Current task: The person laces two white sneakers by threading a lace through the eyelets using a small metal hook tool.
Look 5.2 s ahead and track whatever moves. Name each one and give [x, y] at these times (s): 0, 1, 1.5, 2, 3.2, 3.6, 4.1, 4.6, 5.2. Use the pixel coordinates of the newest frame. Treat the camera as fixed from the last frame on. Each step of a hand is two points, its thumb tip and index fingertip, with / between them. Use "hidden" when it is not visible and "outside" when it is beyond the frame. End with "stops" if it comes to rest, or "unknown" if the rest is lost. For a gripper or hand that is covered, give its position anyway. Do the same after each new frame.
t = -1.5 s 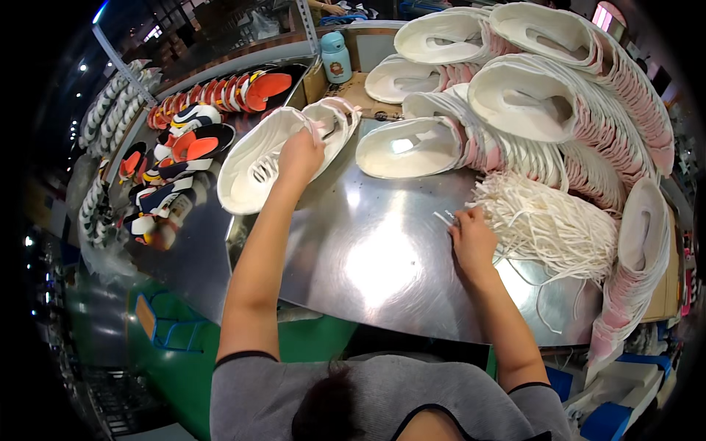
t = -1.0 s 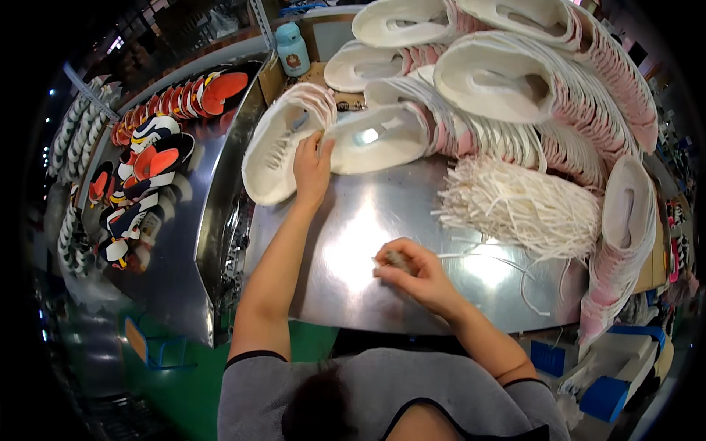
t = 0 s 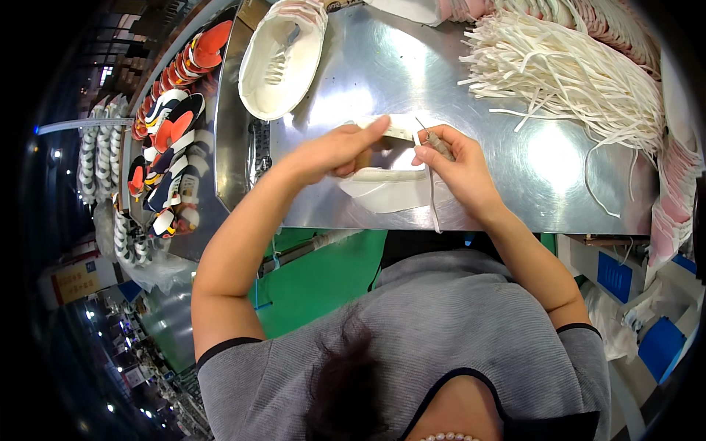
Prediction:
white sneaker upper with pink heel tab: [386, 171] [415, 148] [410, 147] [399, 152] [397, 99] [423, 174] [430, 176] [434, 173] [417, 151]
small metal hook tool: [437, 143] [482, 165] [470, 163] [550, 136] hidden [479, 152] [488, 185] [466, 178] [518, 143]
white shoelace: [429, 182] [471, 195] [457, 190] [442, 192] [485, 175] [462, 192] [467, 199] [462, 188] [473, 210]
left hand: [388, 122]/[371, 155] [444, 151]/[455, 149] [445, 164]/[450, 152] [422, 160]/[429, 156] [403, 110]/[398, 89] [441, 174]/[436, 161] [451, 160]/[441, 159] [449, 181]/[451, 164] [429, 182]/[429, 166]
right hand: [415, 146]/[416, 146] [464, 172]/[480, 155] [474, 168]/[475, 164] [524, 136]/[531, 112] [515, 280]/[517, 277] [454, 159]/[453, 143] [480, 180]/[484, 177] [469, 180]/[477, 174] [486, 156]/[501, 136]

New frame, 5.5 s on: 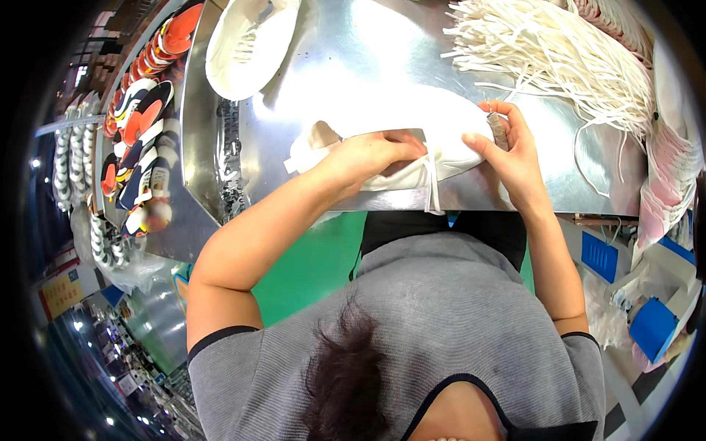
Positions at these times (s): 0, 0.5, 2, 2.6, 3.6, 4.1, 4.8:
white sneaker upper with pink heel tab: [392, 135] [394, 130] [400, 156] [398, 158] [397, 150] [402, 145] [396, 153]
small metal hook tool: [498, 128] [503, 128] [450, 134] hidden [445, 97] [444, 175] [467, 154]
white shoelace: [431, 176] [436, 174] [441, 175] [444, 186] [451, 149] [428, 152] [432, 168]
left hand: [421, 150]/[417, 154] [338, 115]/[331, 113] [423, 131]/[419, 135] [427, 146]/[424, 156] [323, 191]/[311, 177] [413, 163]/[395, 146] [413, 181]/[404, 166]
right hand: [466, 137]/[482, 110] [478, 125]/[485, 113] [427, 142]/[439, 114] [440, 146]/[442, 143] [444, 103]/[449, 97] [446, 177]/[448, 170] [452, 166]/[447, 157]

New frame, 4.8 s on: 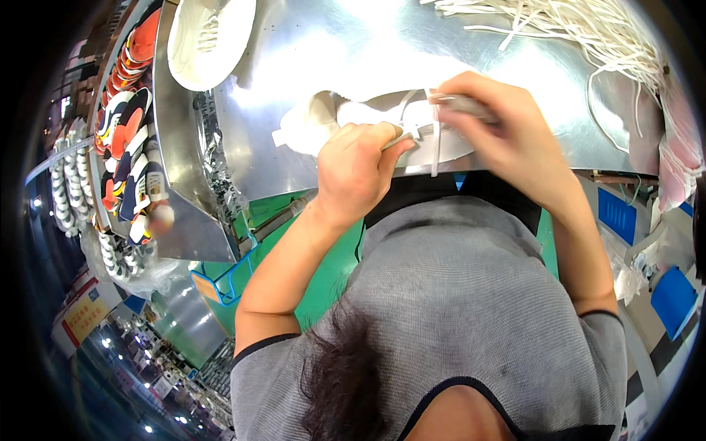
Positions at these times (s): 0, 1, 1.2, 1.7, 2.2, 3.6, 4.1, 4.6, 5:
white sneaker upper with pink heel tab: [381, 115] [388, 140] [385, 139] [389, 125] [397, 107] [398, 94] [385, 91] [390, 88] [399, 101]
small metal hook tool: [463, 106] [433, 91] [443, 114] [408, 114] [488, 100] [461, 72] [449, 82] [460, 121] [445, 110]
white shoelace: [425, 127] [422, 138] [419, 132] [415, 135] [434, 104] [427, 81] [416, 86] [428, 90] [429, 103]
left hand: [406, 143]/[390, 128] [392, 121]/[363, 92] [390, 119]/[365, 92] [396, 122]/[373, 95] [374, 94]/[359, 71] [409, 109]/[403, 86] [420, 112]/[394, 101] [423, 113]/[399, 107] [422, 134]/[412, 127]
right hand: [447, 122]/[439, 111] [410, 102]/[408, 88] [429, 118]/[432, 99] [417, 112]/[427, 104] [465, 104]/[478, 89] [436, 80]/[436, 71] [425, 83]/[428, 69] [456, 124]/[458, 120] [455, 125]/[462, 120]

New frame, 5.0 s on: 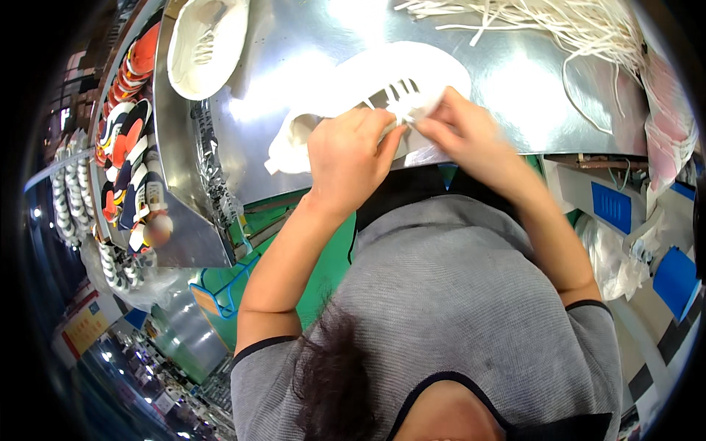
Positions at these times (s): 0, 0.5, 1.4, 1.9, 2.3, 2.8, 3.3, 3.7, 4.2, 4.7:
white sneaker upper with pink heel tab: [373, 101] [352, 105] [333, 133] [331, 142] [334, 138] [344, 139] [353, 139] [351, 130] [351, 124] [366, 99]
small metal hook tool: [417, 106] [398, 95] [364, 66] [362, 89] [373, 110] [366, 116] [377, 100] [385, 88] [384, 116] [444, 116]
white shoelace: [402, 101] [401, 138] [358, 118] [364, 133] [366, 134] [369, 137] [373, 128] [376, 120] [361, 114] [392, 94]
left hand: [397, 131]/[387, 125] [385, 133]/[379, 129] [338, 122]/[308, 92] [350, 117]/[325, 102] [351, 120]/[323, 100] [357, 124]/[327, 100] [358, 129]/[343, 97] [352, 115]/[330, 87] [359, 119]/[344, 83] [356, 100]/[340, 74]
right hand: [429, 120]/[436, 115] [393, 106]/[388, 95] [344, 89]/[348, 90] [349, 103]/[351, 98] [370, 112]/[376, 108] [374, 113]/[382, 109] [364, 119]/[364, 108] [373, 97]/[373, 85] [379, 113]/[365, 103] [412, 116]/[404, 108]

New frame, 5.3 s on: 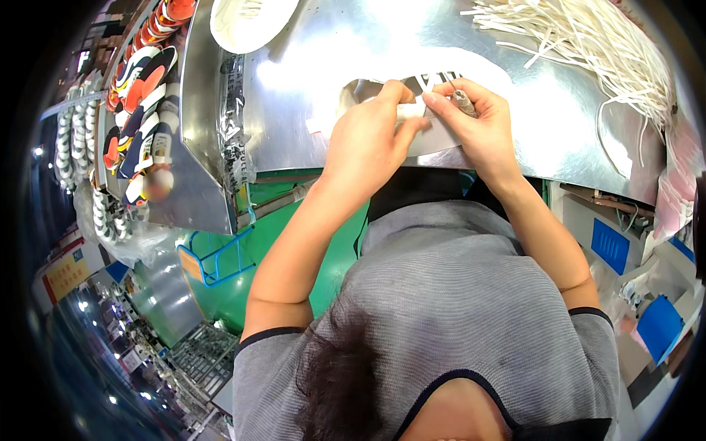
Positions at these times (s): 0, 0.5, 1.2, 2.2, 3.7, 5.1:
white sneaker upper with pink heel tab: [410, 101] [413, 100] [415, 130] [419, 118] [253, 9] [242, 8]
small metal hook tool: [462, 101] [448, 130] [462, 68] [454, 89] [483, 105] hidden
white shoelace: [432, 88] [440, 94] [443, 128] [441, 120] hidden [244, 6]
left hand: [422, 125]/[405, 107] [424, 125]/[407, 109] [410, 163]/[410, 148] [394, 92]/[395, 62] outside unknown
right hand: [430, 97]/[429, 101] [449, 133]/[457, 133] [443, 74]/[446, 66] [434, 95]/[435, 86] [464, 102]/[466, 99] [454, 93]/[452, 94]

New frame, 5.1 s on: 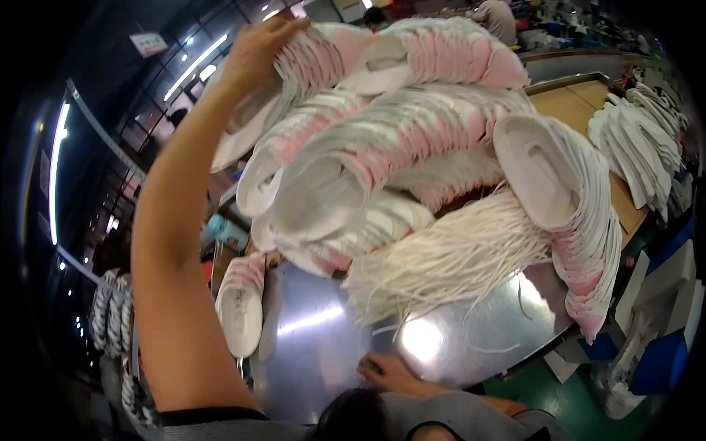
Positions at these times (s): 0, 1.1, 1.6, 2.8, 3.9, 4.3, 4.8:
small metal hook tool: hidden [383, 233] hidden [378, 358] [365, 387] [402, 361] [400, 336]
stack of white and pink sneaker uppers: [285, 79] [293, 294] [287, 333] stops
white sneaker upper with pink heel tab: hidden hidden [293, 351] [344, 394] [332, 386] [333, 377] [334, 375]
white shoelace: hidden hidden [444, 311] [377, 389] [364, 401] [362, 396] [363, 390]
left hand: [280, 57]/[306, 22] [316, 322]/[300, 306] [329, 305]/[296, 290] [344, 359]/[364, 372] [352, 389]/[357, 381] [346, 384]/[354, 378] [351, 397]/[345, 381]
right hand: [358, 372]/[363, 369] [371, 242]/[376, 231] [622, 254]/[584, 240] [362, 365]/[366, 354] [367, 390]/[371, 389] [394, 369]/[392, 356] [382, 342]/[391, 336]

